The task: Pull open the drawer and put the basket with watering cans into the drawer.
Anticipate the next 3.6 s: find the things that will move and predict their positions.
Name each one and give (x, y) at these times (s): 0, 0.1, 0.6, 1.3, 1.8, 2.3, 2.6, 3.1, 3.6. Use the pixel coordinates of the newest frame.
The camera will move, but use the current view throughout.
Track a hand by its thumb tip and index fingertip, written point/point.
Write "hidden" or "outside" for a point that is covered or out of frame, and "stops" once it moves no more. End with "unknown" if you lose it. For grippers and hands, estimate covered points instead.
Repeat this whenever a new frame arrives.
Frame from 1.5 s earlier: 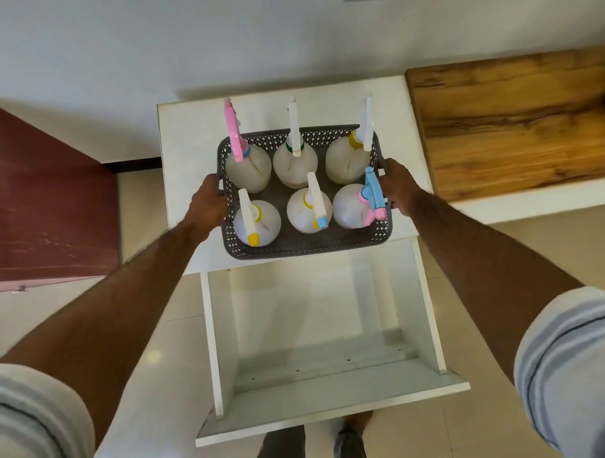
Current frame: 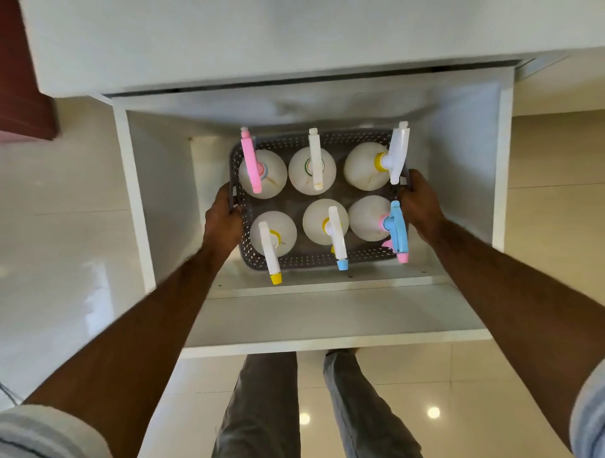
dark gray basket of spray bottles: (319, 199) (318, 200) (320, 202) (333, 215) (333, 215) (333, 215) (333, 215) hidden hidden
white drawer: (317, 217) (317, 217) (317, 217) (331, 239) (326, 216) (320, 150) (318, 120) (318, 80) (323, 72)
left hand: (239, 206)/(236, 182) (240, 207)/(237, 184) (244, 204)/(235, 178) (309, 380)/(280, 310) (310, 341)/(287, 285) (292, 228)/(276, 168) (281, 175)/(259, 54) (212, 108)/(248, 12) (257, 98)/outside
right hand: (402, 189)/(396, 178) (399, 188)/(395, 178) (398, 193)/(397, 181) (394, 350)/(417, 294) (384, 332)/(401, 272) (385, 220)/(416, 158) (384, 168)/(434, 39) (443, 88)/outside (419, 75)/outside

